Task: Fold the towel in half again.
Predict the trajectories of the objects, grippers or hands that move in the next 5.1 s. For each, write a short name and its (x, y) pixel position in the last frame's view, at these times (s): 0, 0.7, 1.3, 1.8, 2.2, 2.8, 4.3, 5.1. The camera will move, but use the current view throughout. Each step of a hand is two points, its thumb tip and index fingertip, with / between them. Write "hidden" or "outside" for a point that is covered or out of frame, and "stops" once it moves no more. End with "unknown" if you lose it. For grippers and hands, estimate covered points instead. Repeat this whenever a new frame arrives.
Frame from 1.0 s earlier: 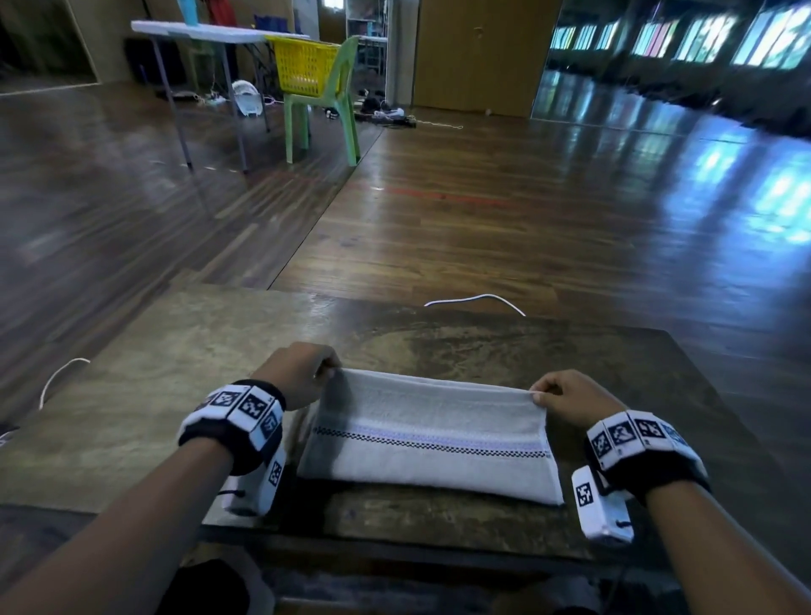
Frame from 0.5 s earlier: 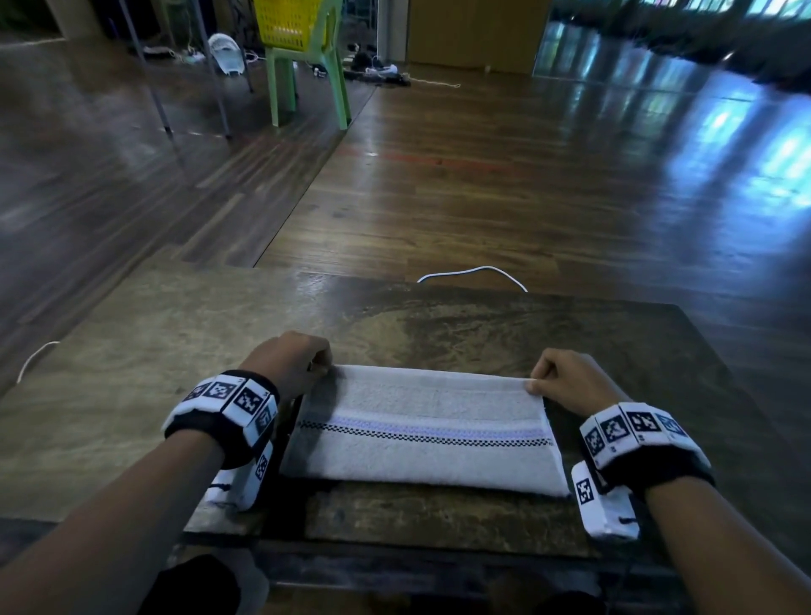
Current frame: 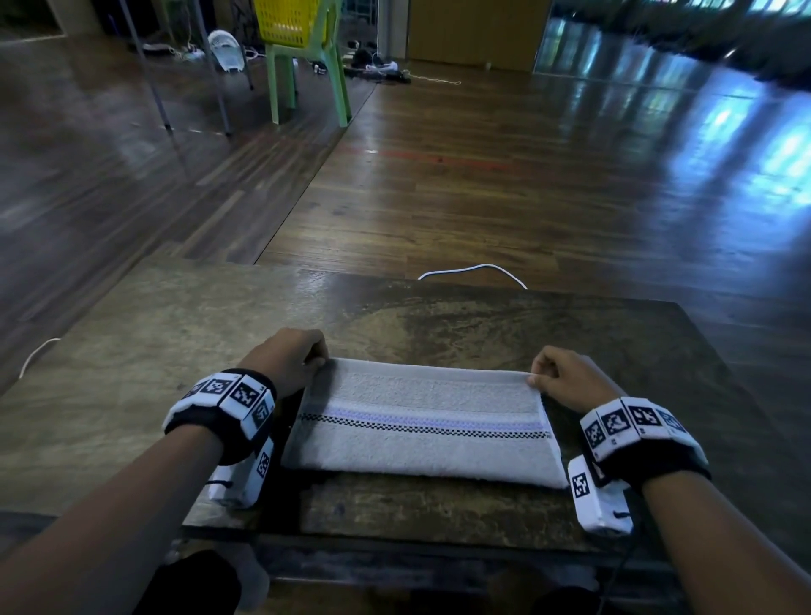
white towel with checkered stripe: (427, 421) (429, 298) (428, 377) (404, 401) (424, 393) (397, 407) (424, 432) (446, 450)
left hand: (319, 359)/(321, 361) (291, 282)/(299, 269) (314, 402)/(325, 392) (311, 404)/(290, 415) (329, 424)/(301, 425) (347, 393)/(341, 372) (397, 386)/(369, 395) (400, 381)/(396, 381)
right hand: (529, 378)/(534, 378) (558, 307)/(546, 284) (539, 419)/(524, 410) (440, 379)/(434, 381) (339, 351)/(345, 341) (426, 332)/(424, 322) (501, 405)/(464, 420) (487, 387)/(484, 385)

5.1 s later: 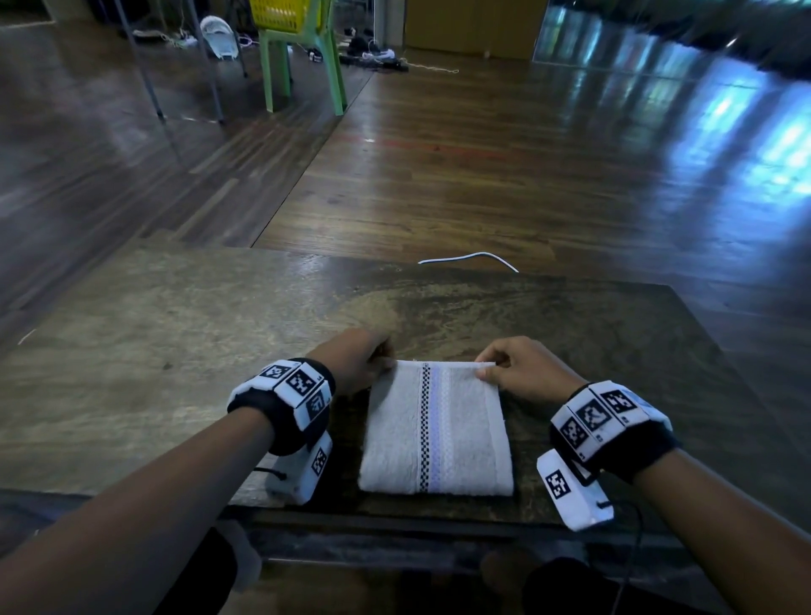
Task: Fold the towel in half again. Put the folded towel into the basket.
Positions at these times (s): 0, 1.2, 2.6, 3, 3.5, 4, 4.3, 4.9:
white towel with checkered stripe: (436, 427) (446, 430) (444, 431) (457, 508) outside hidden hidden outside
left hand: (389, 360)/(386, 360) (427, 375)/(425, 378) (392, 410)/(372, 434) (392, 472)/(393, 488) (271, 610)/(287, 567) unknown
right hand: (477, 365)/(474, 364) (476, 370)/(483, 368) (491, 407)/(488, 421) (539, 501)/(522, 487) outside/(667, 508) unknown

